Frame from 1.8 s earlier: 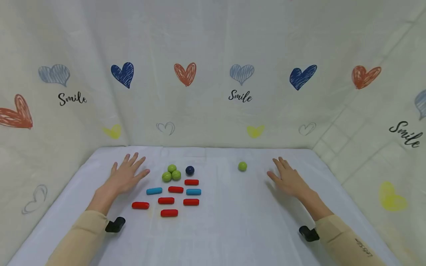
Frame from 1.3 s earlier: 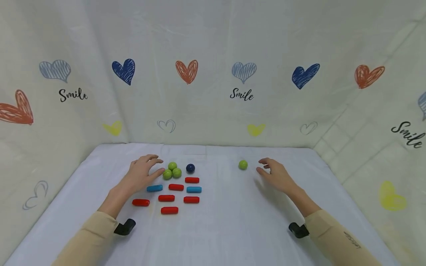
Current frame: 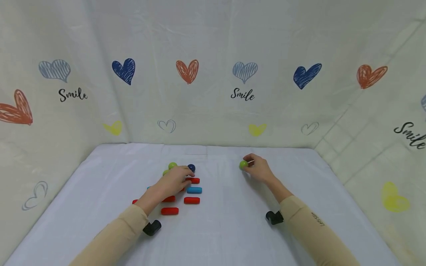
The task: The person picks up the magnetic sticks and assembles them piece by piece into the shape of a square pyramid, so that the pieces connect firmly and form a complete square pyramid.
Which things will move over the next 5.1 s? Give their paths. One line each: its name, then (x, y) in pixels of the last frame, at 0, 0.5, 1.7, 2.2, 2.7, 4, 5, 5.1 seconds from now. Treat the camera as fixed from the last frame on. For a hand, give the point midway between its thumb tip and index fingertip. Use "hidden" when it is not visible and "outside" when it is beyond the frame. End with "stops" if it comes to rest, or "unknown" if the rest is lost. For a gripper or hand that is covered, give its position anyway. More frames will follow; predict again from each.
green magnetic ball: (244, 165) (242, 167) (236, 173) (231, 177) (226, 179) stops
red magnetic stick: (194, 180) (194, 181) (199, 180) (205, 179) (209, 180) (213, 179) stops
left hand: (198, 181) (199, 183) (205, 181) (210, 180) (214, 181) (213, 177) (192, 168) (190, 168)
right hand: (250, 164) (247, 166) (243, 173) (237, 178) (231, 180) stops

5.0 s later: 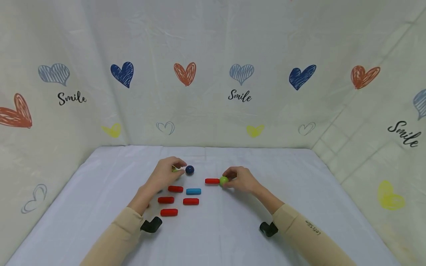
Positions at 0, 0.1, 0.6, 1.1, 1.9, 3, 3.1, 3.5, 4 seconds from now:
green magnetic ball: (166, 176) (166, 176) (166, 176) (167, 176) (165, 176) (168, 173) (170, 173) (177, 175) (188, 177)
left hand: (191, 169) (188, 169) (176, 167) (173, 173) (173, 175) (175, 172) (176, 173) (184, 174) (196, 177)

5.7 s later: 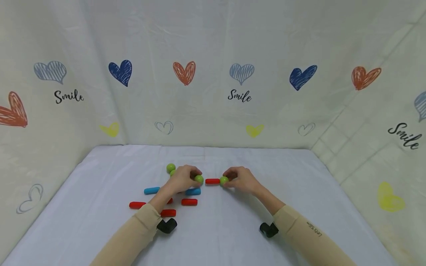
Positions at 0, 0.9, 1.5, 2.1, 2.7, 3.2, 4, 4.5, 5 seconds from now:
green magnetic ball: (224, 180) (224, 180) (224, 180) hidden hidden (226, 190) (225, 195) (223, 196) (222, 199)
red magnetic stick: (212, 181) (212, 181) (213, 181) (211, 181) (211, 181) (215, 183) (218, 186) stops
green magnetic ball: (199, 180) (200, 180) (201, 181) (200, 180) (202, 180) (206, 179) (211, 177) stops
left hand: (207, 179) (209, 181) (209, 181) (210, 181) (207, 181) (204, 184) (201, 191) stops
right hand: (229, 182) (229, 182) (228, 181) (219, 178) (218, 182) (221, 183) (222, 177) (218, 179) (219, 180)

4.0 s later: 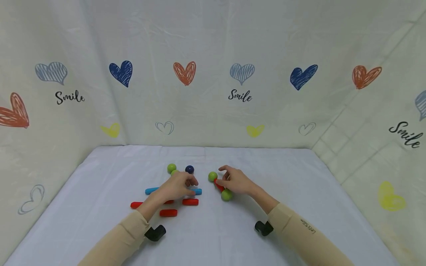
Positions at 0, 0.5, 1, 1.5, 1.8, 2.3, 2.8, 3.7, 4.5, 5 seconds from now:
light blue magnetic stick: (195, 191) (195, 191) (195, 192) (199, 187) (201, 184) (203, 182) (207, 180) stops
left hand: (202, 191) (201, 192) (202, 192) (205, 187) (207, 185) (210, 183) (213, 180) (212, 180) (197, 174) (185, 173)

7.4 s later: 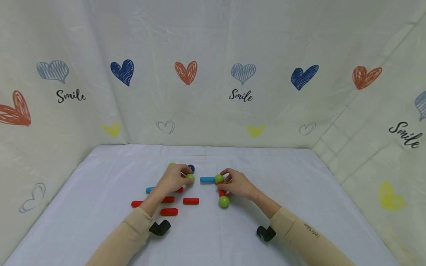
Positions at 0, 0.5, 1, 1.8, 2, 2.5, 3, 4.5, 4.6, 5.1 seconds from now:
green magnetic ball: (224, 202) (223, 202) (224, 202) (224, 202) (223, 203) (221, 206) (217, 206) (214, 207) stops
red magnetic stick: (221, 191) (221, 192) (222, 192) (223, 191) (223, 191) (224, 193) (224, 196) (225, 199) stops
green magnetic ball: (219, 179) (219, 179) (220, 179) (222, 179) (223, 180) (227, 182) (231, 186) (234, 193) (235, 195) (234, 197)
light blue magnetic stick: (208, 180) (208, 180) (209, 180) (210, 179) (211, 179) (216, 180) (222, 180) (226, 182) (227, 184) (228, 186)
green magnetic ball: (190, 178) (196, 180) (198, 179) (198, 179) (199, 179) (205, 176) (212, 174) (220, 175) (222, 176) (224, 177)
left hand: (198, 177) (204, 179) (206, 179) (204, 179) (201, 179) (200, 184) (201, 187) (201, 203) stops
right hand: (224, 182) (224, 182) (226, 182) (224, 179) (226, 180) (231, 183) (235, 186) (234, 182) (235, 182) (232, 180)

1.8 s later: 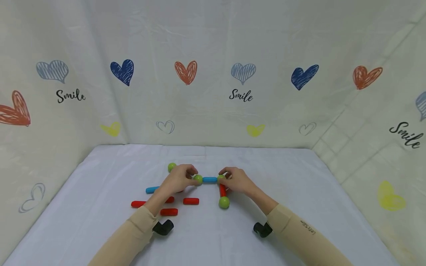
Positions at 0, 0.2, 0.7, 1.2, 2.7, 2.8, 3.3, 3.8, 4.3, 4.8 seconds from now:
green magnetic ball: (224, 202) (223, 203) (221, 206) (217, 206) (214, 207) (213, 206) (210, 206) (205, 205) stops
red magnetic stick: (223, 191) (223, 191) (224, 193) (224, 196) (225, 199) (224, 200) (223, 201) (219, 202) stops
green magnetic ball: (222, 180) (223, 180) (227, 182) (231, 186) (234, 193) (235, 195) (234, 197) (231, 201) stops
light blue magnetic stick: (210, 180) (211, 180) (216, 180) (222, 180) (226, 182) (227, 184) (228, 186) (228, 189) stops
green magnetic ball: (198, 180) (199, 180) (205, 176) (212, 174) (220, 175) (221, 176) (224, 177) stops
red magnetic stick: (191, 201) (191, 201) (191, 201) (191, 201) (192, 201) (193, 201) (194, 199) (198, 192) (205, 187) (210, 182)
left hand: (204, 179) (201, 179) (200, 184) (201, 187) (201, 203) (201, 203) (202, 201) (206, 194) (212, 188) (217, 185)
right hand: (224, 179) (226, 180) (231, 183) (235, 187) (234, 182) (235, 183) (232, 180) (233, 183) stops

